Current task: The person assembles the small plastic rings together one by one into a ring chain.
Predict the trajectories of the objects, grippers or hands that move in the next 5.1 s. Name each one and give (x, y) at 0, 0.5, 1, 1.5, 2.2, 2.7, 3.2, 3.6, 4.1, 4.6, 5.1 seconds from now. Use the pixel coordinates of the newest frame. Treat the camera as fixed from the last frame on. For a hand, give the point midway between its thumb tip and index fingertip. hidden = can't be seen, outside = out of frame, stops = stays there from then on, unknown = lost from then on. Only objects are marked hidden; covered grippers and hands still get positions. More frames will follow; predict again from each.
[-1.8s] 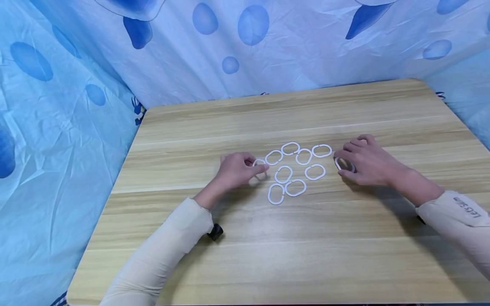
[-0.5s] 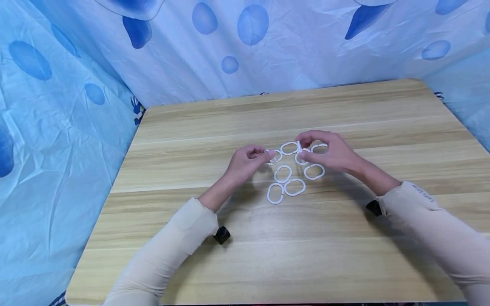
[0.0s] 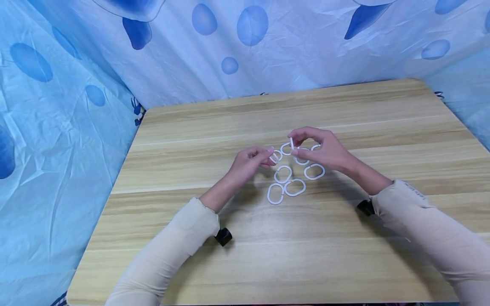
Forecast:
white plastic ring: (273, 154) (276, 155) (275, 155) (274, 153) (276, 151) (276, 158) (276, 159) (277, 171) stops
white plastic ring: (292, 144) (285, 151) (284, 153) (284, 152) (280, 151) (282, 146) (281, 148) (281, 151) (277, 150) stops
right hand: (288, 144) (283, 148) (281, 150) (282, 147) (278, 146) (280, 142) (279, 145) (278, 148) (298, 141) (314, 147) (318, 150)

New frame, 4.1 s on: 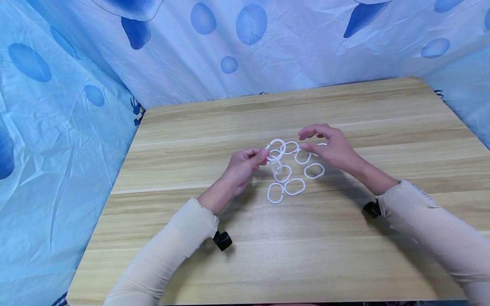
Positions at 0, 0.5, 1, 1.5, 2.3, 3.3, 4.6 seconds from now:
white plastic ring: (321, 150) (321, 150) (321, 150) (319, 151) (321, 151) (311, 143) (286, 155)
right hand: (297, 140) (313, 146) (318, 149) (318, 157) (316, 149) (306, 141) (279, 155)

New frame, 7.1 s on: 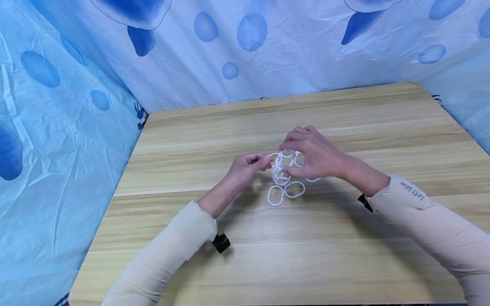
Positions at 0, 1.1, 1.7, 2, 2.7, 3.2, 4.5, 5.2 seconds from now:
white plastic ring: (281, 179) (269, 176) stops
white plastic ring: (278, 166) (272, 164) (268, 163) stops
white plastic ring: (286, 161) (272, 151) (267, 149) (263, 149) (262, 150) (262, 151) (263, 152) (265, 153)
white plastic ring: (302, 159) (302, 159) (302, 159) (302, 159) (302, 159) (302, 160) (303, 148) (295, 141)
left hand: (268, 159) (260, 153) (255, 151) stops
right hand: (279, 161) (282, 151) (296, 151) (296, 153) (296, 159) (296, 160) (297, 146) (289, 140)

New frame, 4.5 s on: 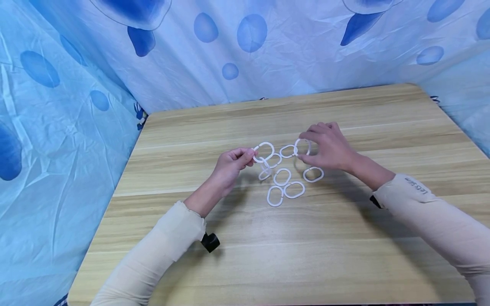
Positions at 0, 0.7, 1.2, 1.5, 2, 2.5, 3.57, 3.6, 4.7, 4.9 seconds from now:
white plastic ring: (265, 175) (266, 176) (266, 176) (266, 177) (267, 178) (290, 186) hidden hidden hidden hidden
white plastic ring: (265, 166) (266, 166) (266, 167) (267, 169) (270, 171) (282, 179) hidden hidden hidden hidden
white plastic ring: (263, 152) (265, 153) (266, 154) (267, 156) (268, 160) (271, 163) (264, 165) (264, 165) (260, 161) (260, 161)
white plastic ring: (302, 148) (295, 141) (286, 143) (279, 147) (274, 152) (272, 154) (266, 150) (266, 150) (259, 147) (259, 147)
left hand: (251, 153) (252, 153) (253, 154) (255, 154) (257, 157) (261, 159) (257, 156) (257, 156) (249, 151) (248, 151)
right hand: (297, 146) (289, 140) (279, 142) (272, 147) (267, 152) (265, 155) (259, 151) (259, 151) (293, 154) (297, 158)

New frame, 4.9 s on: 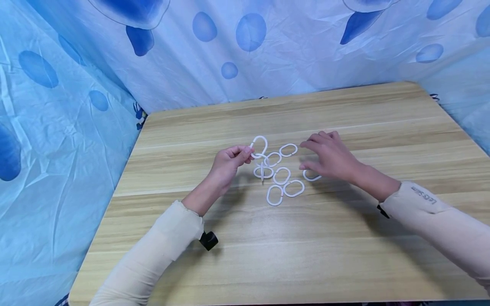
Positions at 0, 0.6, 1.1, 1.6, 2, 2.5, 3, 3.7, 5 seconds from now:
white plastic ring: (259, 146) (260, 147) (259, 147) (260, 148) (260, 148) (261, 148) (260, 149) (261, 150) (265, 159)
white plastic ring: (313, 173) (313, 173) (313, 173) (312, 173) (310, 171) (309, 172) (308, 172) (308, 165) (272, 155)
right hand: (297, 157) (308, 173) (311, 181) (308, 176) (308, 176) (305, 173) (305, 174) (305, 166) (270, 156)

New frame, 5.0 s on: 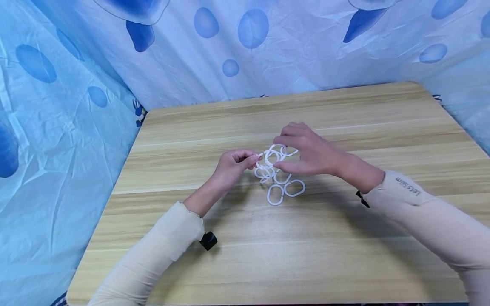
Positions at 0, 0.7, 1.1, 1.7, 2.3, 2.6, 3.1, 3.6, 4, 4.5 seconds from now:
white plastic ring: (275, 156) (272, 160) (272, 163) (272, 164) (271, 163) (272, 164) (272, 158) (267, 152) (262, 149) (260, 148)
right hand: (272, 156) (267, 163) (268, 165) (268, 168) (267, 168) (268, 168) (266, 159) (262, 153) (263, 150) (283, 142)

